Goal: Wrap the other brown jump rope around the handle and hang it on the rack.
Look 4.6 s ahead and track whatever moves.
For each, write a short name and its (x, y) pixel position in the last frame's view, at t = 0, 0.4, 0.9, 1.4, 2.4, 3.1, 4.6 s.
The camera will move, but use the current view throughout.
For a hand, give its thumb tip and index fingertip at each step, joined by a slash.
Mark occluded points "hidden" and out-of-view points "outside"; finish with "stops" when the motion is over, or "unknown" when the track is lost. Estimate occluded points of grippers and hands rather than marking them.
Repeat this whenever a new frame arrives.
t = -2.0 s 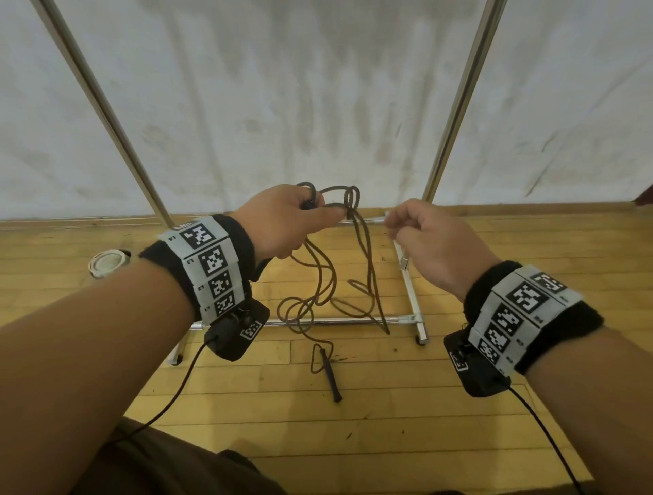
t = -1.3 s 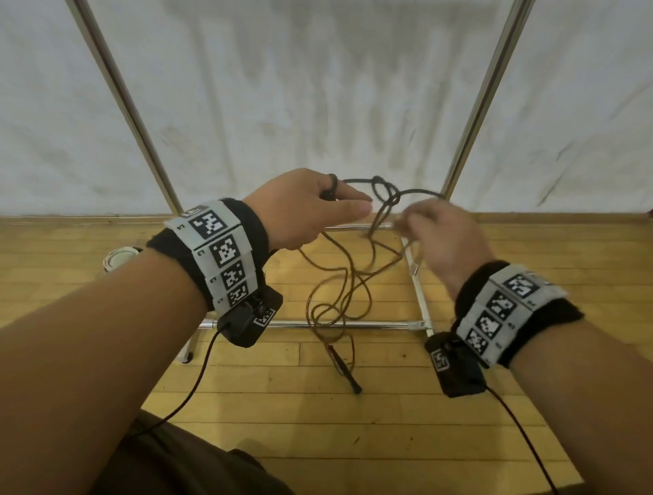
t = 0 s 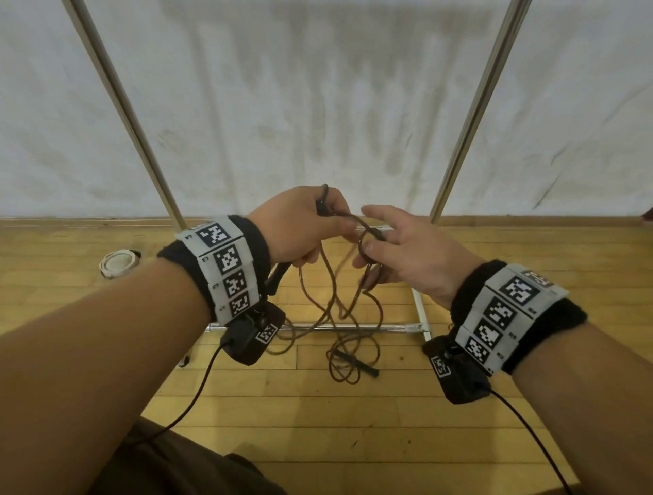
brown jump rope with dark handles: (336, 291) (359, 286) (297, 213) (338, 250) (323, 247) (339, 265) (347, 237)
left hand: (358, 221)/(348, 225) (345, 215)/(341, 212) (293, 166)/(289, 177) (335, 196)/(331, 206) (309, 186)/(300, 182) (345, 212)/(331, 208) (322, 172)/(312, 184)
right hand: (364, 243)/(364, 209) (361, 255)/(353, 239) (487, 197)/(483, 222) (391, 194)/(383, 194) (411, 251)/(409, 274) (419, 172)/(396, 195) (469, 298)/(472, 294)

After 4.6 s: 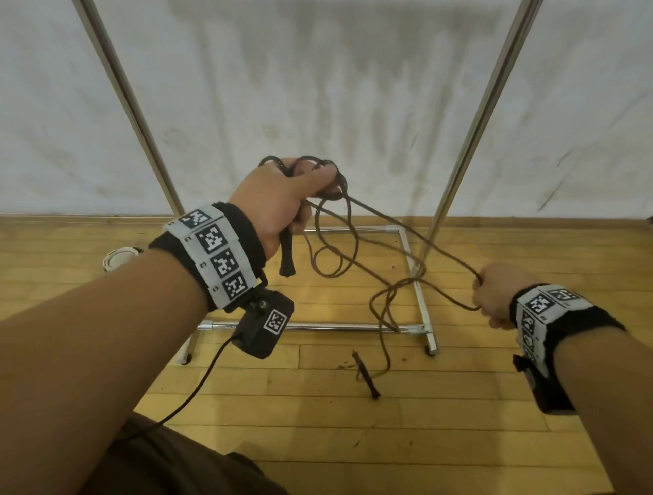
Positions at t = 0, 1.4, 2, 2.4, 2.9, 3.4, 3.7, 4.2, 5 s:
brown jump rope with dark handles: (353, 237) (350, 283) (339, 282) (355, 271) (386, 268) (384, 259) (380, 260) (382, 249) (393, 267)
left hand: (330, 171)/(319, 183) (361, 208)/(356, 221) (353, 197)/(350, 216) (369, 211)/(366, 220) (372, 264)/(366, 241) (372, 271)/(369, 250) (356, 241)/(353, 240) (387, 252)/(372, 278) (376, 218)/(369, 220)
right hand: (475, 300)/(478, 296) (374, 236)/(375, 248) (467, 291)/(466, 286) (391, 224)/(395, 239) (413, 201)/(411, 224) (418, 196)/(415, 208) (428, 189)/(437, 203) (436, 176)/(448, 204) (446, 181)/(441, 206)

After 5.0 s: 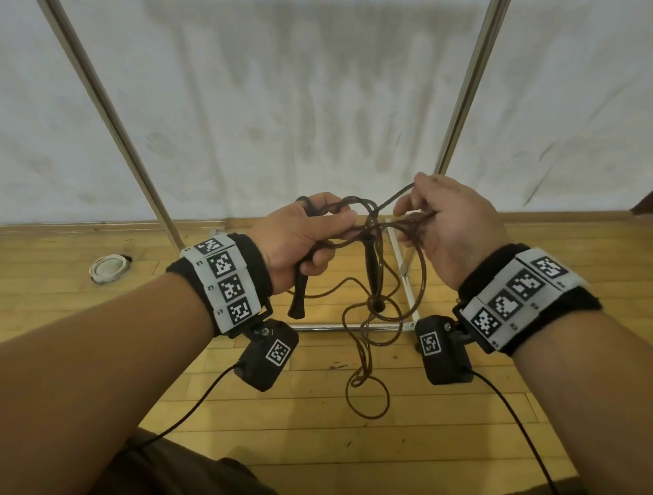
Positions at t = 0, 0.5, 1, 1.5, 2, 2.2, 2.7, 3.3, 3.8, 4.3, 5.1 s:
brown jump rope with dark handles: (371, 265) (382, 258) (386, 280) (371, 286) (377, 291) (368, 300) (327, 329) (373, 305) (389, 287) (367, 337) (377, 317)
left hand: (352, 217)/(345, 220) (361, 245)/(357, 240) (370, 230)/(378, 236) (363, 244)/(365, 253) (369, 232)/(366, 237) (370, 244)/(359, 247) (360, 277)/(347, 286) (349, 230)/(352, 253) (331, 225)/(347, 199) (345, 197)/(347, 253) (352, 225)/(371, 211)
right hand: (420, 179)/(416, 204) (418, 185)/(413, 199) (426, 194)/(422, 202) (433, 205)/(432, 209) (420, 225)/(418, 230) (427, 221)/(427, 228) (497, 204)/(481, 210) (350, 263)/(343, 239) (392, 223)/(377, 218) (409, 260)/(401, 241) (360, 248)/(350, 258)

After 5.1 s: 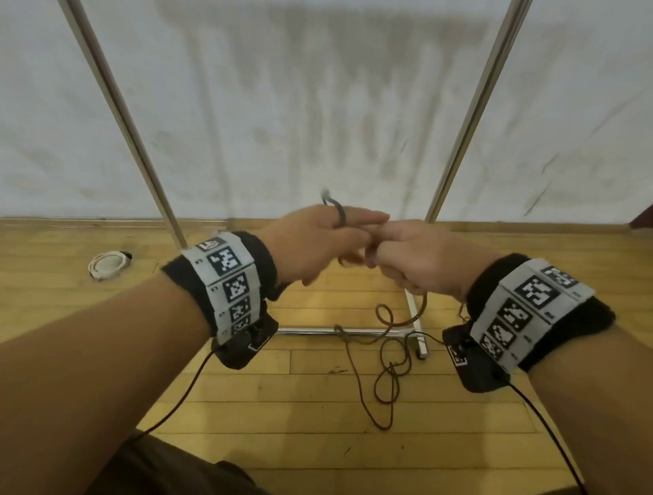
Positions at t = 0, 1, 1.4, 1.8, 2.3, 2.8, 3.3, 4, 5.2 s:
brown jump rope with dark handles: (388, 325) (375, 290) (351, 224) (375, 204) (391, 291) (378, 284) (363, 295) (360, 310) (356, 279)
left hand: (365, 232)/(385, 219) (370, 221)/(380, 227) (298, 160)/(282, 189) (309, 202)/(312, 212) (376, 246)/(374, 237) (372, 240)/(365, 243) (370, 236)/(361, 228) (370, 252)/(366, 247) (360, 242)/(339, 249)
right hand: (372, 255)/(362, 265) (369, 240)/(363, 259) (404, 248)/(400, 270) (405, 247)/(394, 239) (391, 247)/(385, 216) (381, 232)/(382, 217) (383, 225)/(389, 242) (375, 234)/(372, 247) (434, 193)/(421, 208)

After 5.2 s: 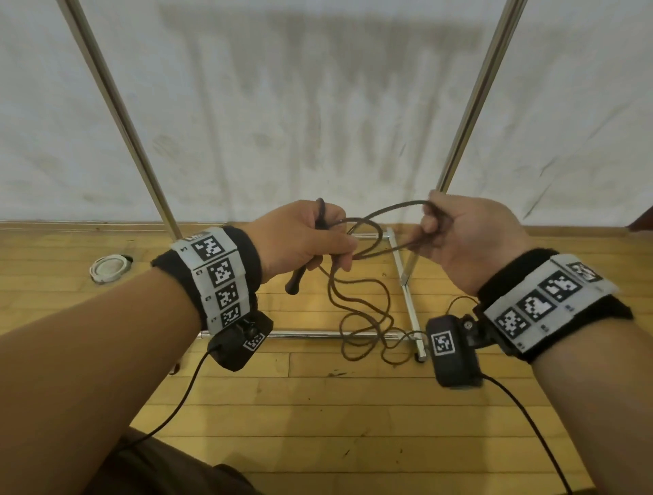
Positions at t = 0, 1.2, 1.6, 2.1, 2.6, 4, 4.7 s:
brown jump rope with dark handles: (352, 281) (358, 286) (345, 282) (340, 296) (348, 281) (351, 292) (374, 291)
left hand: (355, 244)/(334, 251) (368, 246)/(346, 261) (347, 252)/(331, 266) (353, 257)/(333, 268) (339, 235)/(336, 244) (355, 268)/(344, 283) (378, 277)/(365, 287)
right hand: (428, 196)/(416, 211) (382, 214)/(375, 233) (433, 223)/(427, 219) (355, 252)/(356, 267) (408, 204)/(394, 214) (400, 209)/(388, 219) (423, 182)/(402, 189)

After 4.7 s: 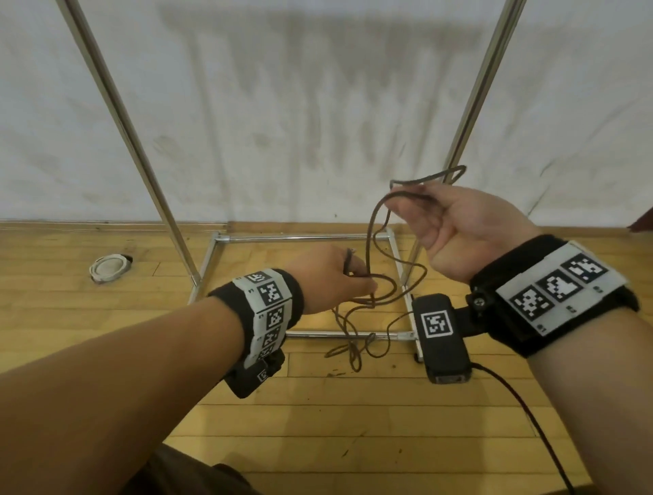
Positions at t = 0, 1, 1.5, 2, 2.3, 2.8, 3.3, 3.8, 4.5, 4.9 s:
brown jump rope with dark handles: (372, 291) (356, 273) (368, 276) (291, 180) (323, 243) (337, 238) (367, 268) (344, 280) (320, 235) (355, 261)
left hand: (376, 277)/(363, 287) (332, 164)/(345, 194) (389, 263)/(381, 259) (283, 179)/(289, 198) (312, 216)/(316, 214) (327, 226)/(346, 220) (354, 217)/(366, 224) (358, 217)/(362, 219) (305, 191)/(311, 201) (361, 202)/(372, 211)
right hand: (421, 182)/(400, 189) (366, 213)/(351, 221) (384, 203)/(364, 193) (419, 242)/(412, 262) (411, 173)/(396, 196) (457, 124)/(466, 152) (409, 184)/(407, 203) (368, 221)/(379, 224) (421, 167)/(409, 188) (375, 200)/(389, 205)

